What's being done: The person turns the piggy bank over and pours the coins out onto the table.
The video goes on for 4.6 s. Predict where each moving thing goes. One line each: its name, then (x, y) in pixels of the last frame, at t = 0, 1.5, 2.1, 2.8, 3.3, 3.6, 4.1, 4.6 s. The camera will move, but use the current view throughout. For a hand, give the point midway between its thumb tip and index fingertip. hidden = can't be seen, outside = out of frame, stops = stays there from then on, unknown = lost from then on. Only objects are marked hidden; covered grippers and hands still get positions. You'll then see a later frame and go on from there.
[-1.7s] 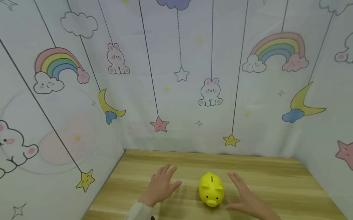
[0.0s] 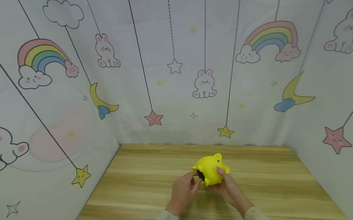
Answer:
yellow piggy bank: (211, 169) (210, 171) (211, 173) (212, 180) (207, 179) stops
round black plug: (200, 175) (200, 174) (181, 185) (175, 190) stops
left hand: (196, 176) (194, 175) (175, 187) (196, 176) (197, 171) (196, 171) (197, 176) (199, 177)
right hand: (210, 165) (212, 165) (214, 167) (209, 172) (212, 171) (213, 174) (212, 177) (212, 177)

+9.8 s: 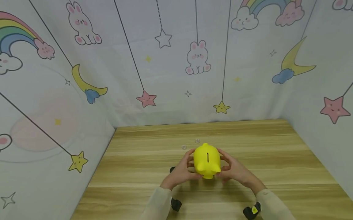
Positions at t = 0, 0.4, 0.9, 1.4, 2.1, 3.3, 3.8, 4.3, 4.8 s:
yellow piggy bank: (207, 160) (207, 160) (207, 161) (208, 165) (205, 163) (208, 162) (208, 167) (205, 163) (206, 161)
left hand: (196, 160) (195, 159) (196, 162) (195, 166) (192, 154) (195, 156) (194, 162) (193, 154) (194, 153)

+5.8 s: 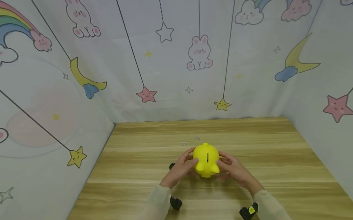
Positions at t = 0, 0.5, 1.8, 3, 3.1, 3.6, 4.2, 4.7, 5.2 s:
left hand: (194, 152) (194, 160) (194, 153) (193, 164) (193, 164) (195, 157) (194, 151) (195, 151) (196, 157)
right hand: (213, 155) (212, 161) (212, 153) (213, 162) (213, 163) (214, 155) stops

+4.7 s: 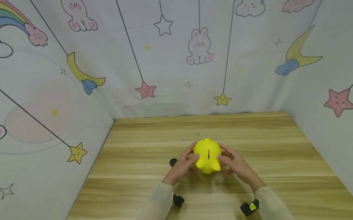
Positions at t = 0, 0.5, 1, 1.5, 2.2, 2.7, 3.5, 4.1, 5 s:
yellow piggy bank: (207, 155) (209, 158) (209, 161) (209, 158) (208, 155) (208, 155) (210, 165) (208, 162) (208, 159)
left hand: (195, 147) (196, 152) (194, 159) (195, 151) (195, 146) (195, 147) (195, 162) (194, 152) (195, 150)
right hand: (213, 149) (214, 151) (214, 158) (214, 150) (215, 148) (215, 149) (213, 161) (212, 153) (214, 151)

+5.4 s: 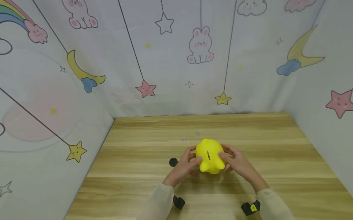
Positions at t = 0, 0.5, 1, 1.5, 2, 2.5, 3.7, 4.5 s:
left hand: (198, 151) (198, 154) (197, 156) (195, 156) (195, 146) (195, 145) (195, 154) (194, 160)
right hand: (215, 147) (215, 148) (215, 154) (216, 154) (215, 147) (216, 147) (215, 151) (216, 158)

